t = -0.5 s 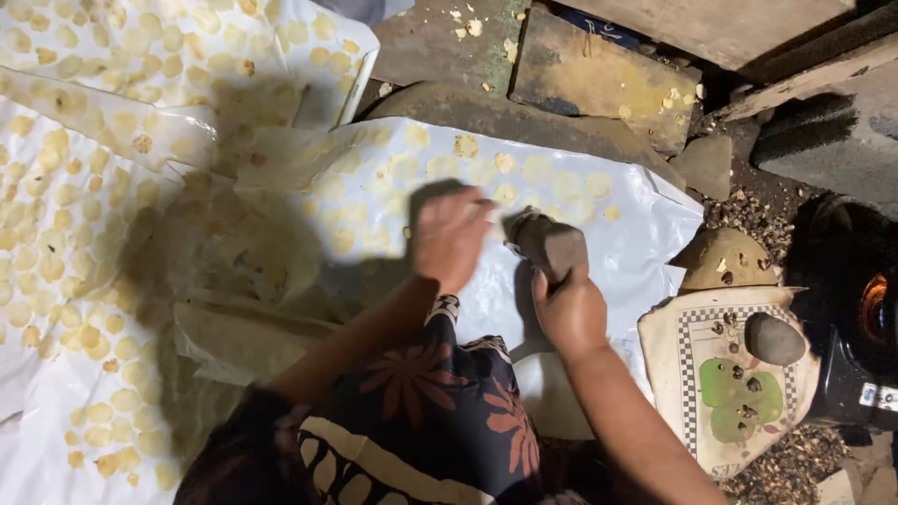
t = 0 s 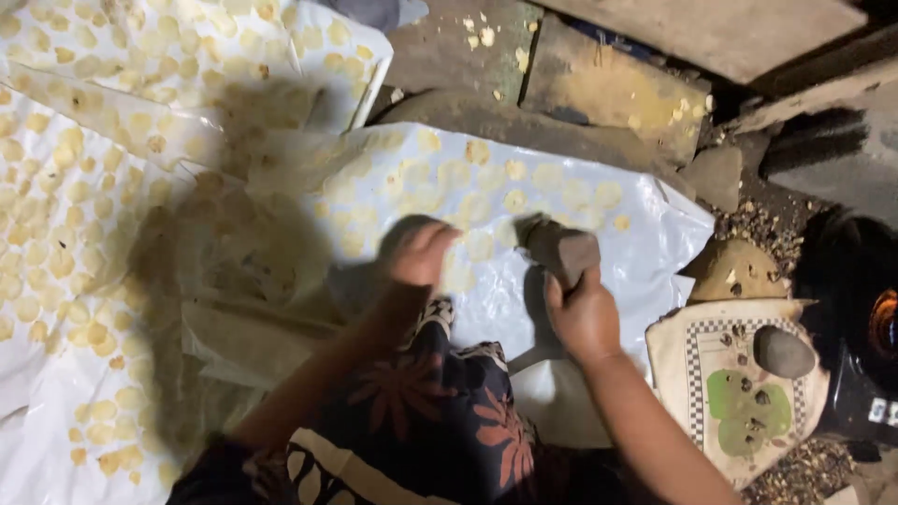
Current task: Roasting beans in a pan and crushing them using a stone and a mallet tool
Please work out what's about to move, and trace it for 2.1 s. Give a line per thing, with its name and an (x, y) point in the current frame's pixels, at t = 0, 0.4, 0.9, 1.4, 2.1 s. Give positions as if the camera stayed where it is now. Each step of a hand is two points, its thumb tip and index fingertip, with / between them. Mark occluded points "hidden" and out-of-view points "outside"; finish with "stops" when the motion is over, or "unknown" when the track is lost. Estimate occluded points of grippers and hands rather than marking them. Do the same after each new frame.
dark block-headed mallet: (561, 248) (598, 291) (545, 264) (527, 275) (543, 258)
white plastic sheet with flattened bean chips: (480, 238) (480, 238) (480, 238) (476, 249) (430, 210)
left hand: (454, 249)/(461, 243) (488, 255)/(488, 231) (319, 158)/(294, 151) (281, 182)/(272, 205) (185, 120)/(177, 160)
right hand: (551, 284)/(578, 288) (546, 304)/(566, 303) (530, 297)/(556, 307) (522, 305)/(551, 303) (545, 299)/(568, 273)

